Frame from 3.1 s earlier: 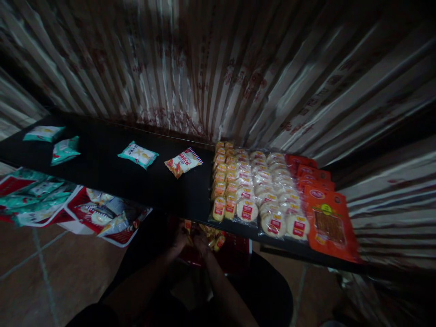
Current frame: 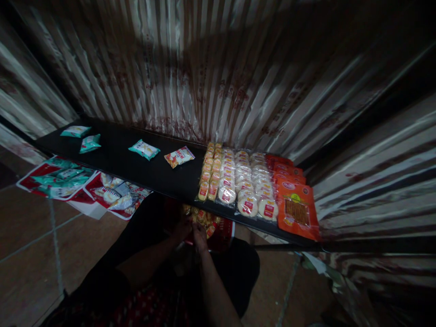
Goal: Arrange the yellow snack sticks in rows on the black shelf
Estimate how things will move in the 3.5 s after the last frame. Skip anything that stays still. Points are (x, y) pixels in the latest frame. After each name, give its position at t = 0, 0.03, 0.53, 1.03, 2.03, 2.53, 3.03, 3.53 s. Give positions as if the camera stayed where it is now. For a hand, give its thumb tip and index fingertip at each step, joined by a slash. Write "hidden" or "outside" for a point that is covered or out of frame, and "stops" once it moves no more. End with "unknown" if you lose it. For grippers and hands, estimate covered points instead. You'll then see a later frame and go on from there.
yellow wrapped snack stick: hidden hidden (192, 220) (193, 220) (188, 194) (192, 174) (192, 160) (191, 151)
red and white snack bag: (179, 157) (179, 157) (179, 157) (179, 157) (179, 157) (179, 157) (176, 154) (168, 151)

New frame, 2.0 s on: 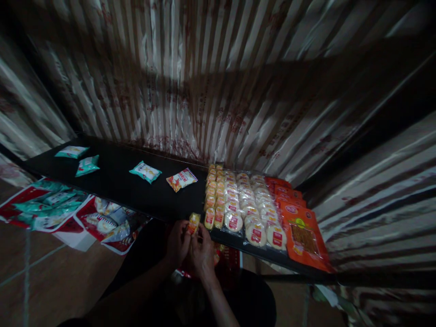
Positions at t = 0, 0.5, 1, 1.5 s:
yellow wrapped snack stick: (193, 223) (196, 199) (195, 183) (193, 173)
red and white snack bag: (182, 180) (182, 180) (178, 176) (170, 173)
left hand: (188, 232)/(189, 225) (190, 205)/(193, 198) (190, 188)/(192, 184) (189, 179)/(191, 175)
right hand: (194, 234)/(196, 223) (195, 208)/(200, 198) (194, 191)/(197, 183) (194, 180)/(195, 171)

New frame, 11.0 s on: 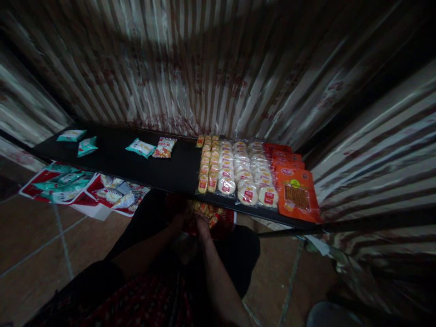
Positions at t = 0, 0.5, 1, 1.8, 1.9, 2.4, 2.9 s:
yellow wrapped snack stick: hidden hidden hidden (192, 212) (191, 211) (188, 201) (187, 182)

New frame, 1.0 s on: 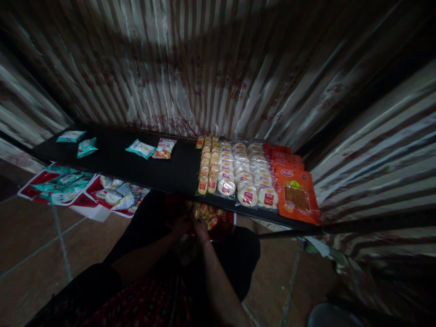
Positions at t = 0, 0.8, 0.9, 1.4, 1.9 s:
yellow wrapped snack stick: hidden (192, 213) (190, 212) (187, 203) (187, 184)
left hand: (192, 221)/(193, 215) (187, 219)/(188, 217) (185, 218)/(187, 216) (182, 207)/(184, 205) (183, 188)/(184, 187)

